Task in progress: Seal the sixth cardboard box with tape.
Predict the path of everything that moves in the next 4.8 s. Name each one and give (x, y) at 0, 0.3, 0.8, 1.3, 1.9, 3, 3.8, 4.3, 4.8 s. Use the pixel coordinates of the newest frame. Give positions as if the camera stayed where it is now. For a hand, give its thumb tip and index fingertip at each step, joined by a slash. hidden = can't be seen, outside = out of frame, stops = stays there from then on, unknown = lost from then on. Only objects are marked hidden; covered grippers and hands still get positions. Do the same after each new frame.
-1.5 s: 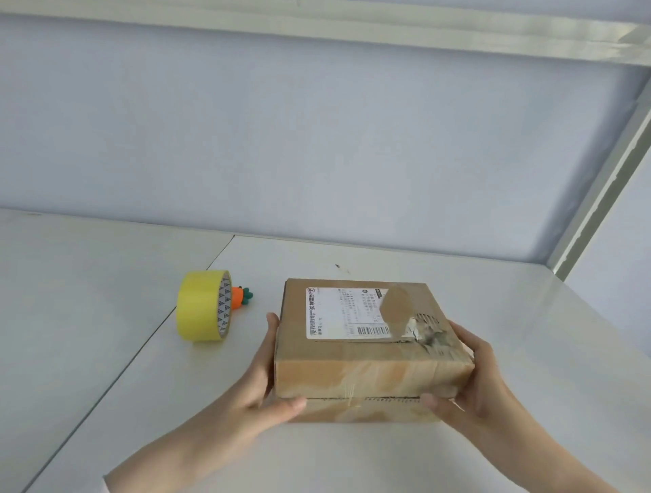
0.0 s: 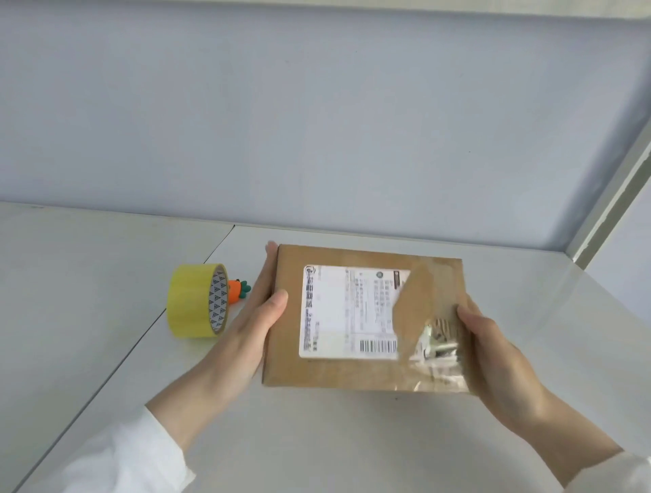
small cardboard box with torn white label: (366, 318) (369, 323) (366, 330) (363, 333) (368, 272) (371, 346) (376, 343) hidden hidden
left hand: (292, 294)/(284, 240) (292, 355)/(283, 265) (380, 274)/(363, 236) (385, 302)/(363, 241) (349, 251)/(338, 229) (318, 285)/(335, 283) (346, 359)/(343, 329) outside unknown
right hand: (443, 310)/(414, 297) (475, 335)/(445, 284) (367, 266)/(369, 227) (366, 272)/(366, 234) (485, 279)/(444, 277) (432, 300)/(374, 305) (455, 366)/(408, 377) unknown

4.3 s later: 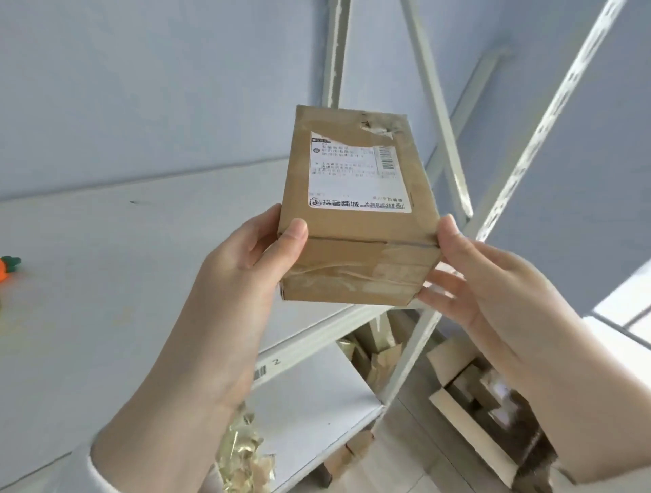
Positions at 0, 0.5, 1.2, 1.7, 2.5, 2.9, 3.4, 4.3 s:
small cardboard box with torn white label: (358, 203) outside outside outside (599, 398) outside (621, 471) (604, 468)
left hand: (313, 229)/(324, 212) outside outside outside (582, 392)/(574, 387) outside/(646, 431) (602, 464)/(596, 457) (595, 469)/(584, 448)
right hand: (444, 230)/(389, 252) outside outside outside (620, 414)/(610, 419) outside outside/(637, 492) (613, 489)/outside

